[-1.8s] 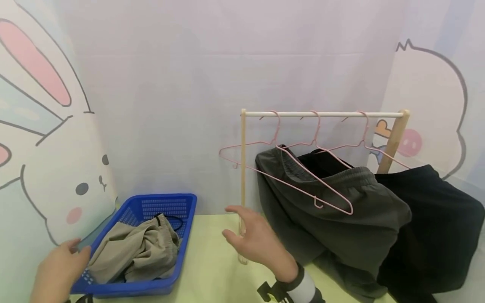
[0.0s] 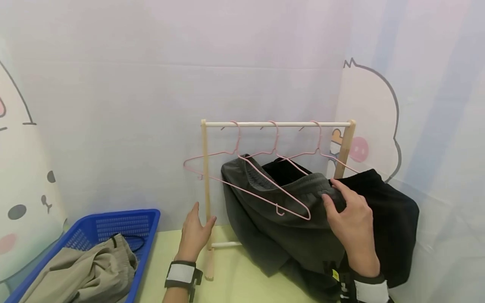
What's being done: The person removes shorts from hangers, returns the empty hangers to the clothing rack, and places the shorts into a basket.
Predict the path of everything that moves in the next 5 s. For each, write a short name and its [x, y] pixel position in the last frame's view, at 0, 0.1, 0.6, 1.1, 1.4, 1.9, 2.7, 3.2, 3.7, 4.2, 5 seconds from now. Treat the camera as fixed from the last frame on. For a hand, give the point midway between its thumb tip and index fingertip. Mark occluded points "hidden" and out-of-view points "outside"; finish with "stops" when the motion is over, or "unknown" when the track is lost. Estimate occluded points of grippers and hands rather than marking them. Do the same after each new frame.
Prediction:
dark gray shorts: [288, 227] [288, 227] [285, 225] [284, 225] [286, 224] [284, 222] [284, 239] [288, 245] [290, 254] [300, 264] [309, 276]
pink wire hanger: [274, 155] [274, 155] [274, 154] [273, 154] [275, 153] [285, 147] [287, 163] [294, 176] [300, 189] [314, 209] [316, 224]
right hand: [331, 188] [329, 188] [329, 190] [329, 190] [331, 188] [345, 189] [349, 205] [357, 218] [363, 235] [385, 261] [402, 277]

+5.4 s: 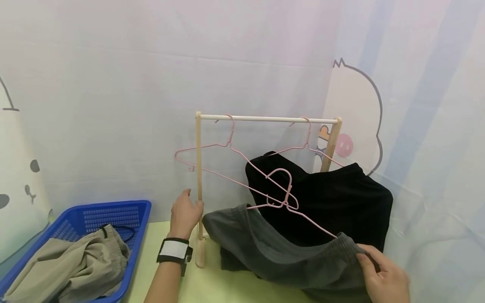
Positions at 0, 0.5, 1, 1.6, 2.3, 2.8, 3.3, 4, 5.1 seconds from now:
dark gray shorts: [286, 263] [264, 252] [244, 251] [211, 261] [209, 265] [184, 272] [181, 273] [178, 268] [169, 265]
pink wire hanger: [286, 206] [257, 182] [245, 170] [209, 176] [203, 179] [177, 198] [175, 201] stops
left hand: [197, 193] [205, 186] [190, 188] [151, 203] [144, 206] [154, 205] [159, 205] [162, 207] [158, 207]
right hand: [356, 247] [327, 211] [314, 194] [279, 194] [276, 196] [254, 206] [249, 207] [241, 214] [256, 211]

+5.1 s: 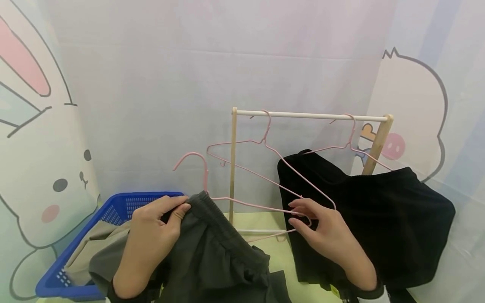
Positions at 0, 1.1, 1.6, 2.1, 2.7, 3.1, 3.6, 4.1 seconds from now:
dark gray shorts: [205, 261] [214, 263] [211, 265] [209, 265] [210, 264] [213, 264] [215, 266] [211, 266]
pink wire hanger: [211, 199] [242, 201] [283, 188] [311, 187] [338, 189] [323, 197] [296, 205] [326, 204]
left hand: [194, 202] [215, 208] [207, 210] [200, 211] [189, 210] [197, 209] [204, 210] [193, 208]
right hand: [291, 213] [284, 215] [325, 209] [354, 210] [377, 214] [370, 219] [346, 224] [376, 224]

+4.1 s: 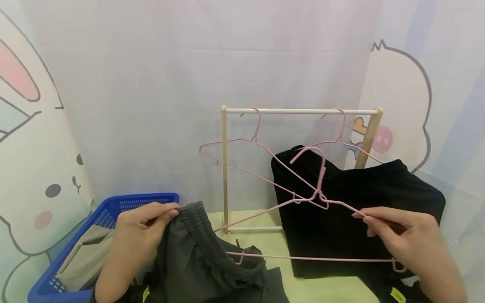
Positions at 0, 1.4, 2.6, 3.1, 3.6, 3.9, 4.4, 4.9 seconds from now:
dark gray shorts: [205, 265] [215, 269] [231, 276] stops
pink wire hanger: [317, 199] [370, 192] [364, 189] [358, 193] [353, 194] [354, 191] [396, 147] [354, 131]
left hand: [183, 209] [198, 217] [215, 197] [227, 181] [232, 184] stops
right hand: [366, 218] [411, 220] [407, 219] [401, 222] [400, 223] [399, 220] [442, 182] [390, 156]

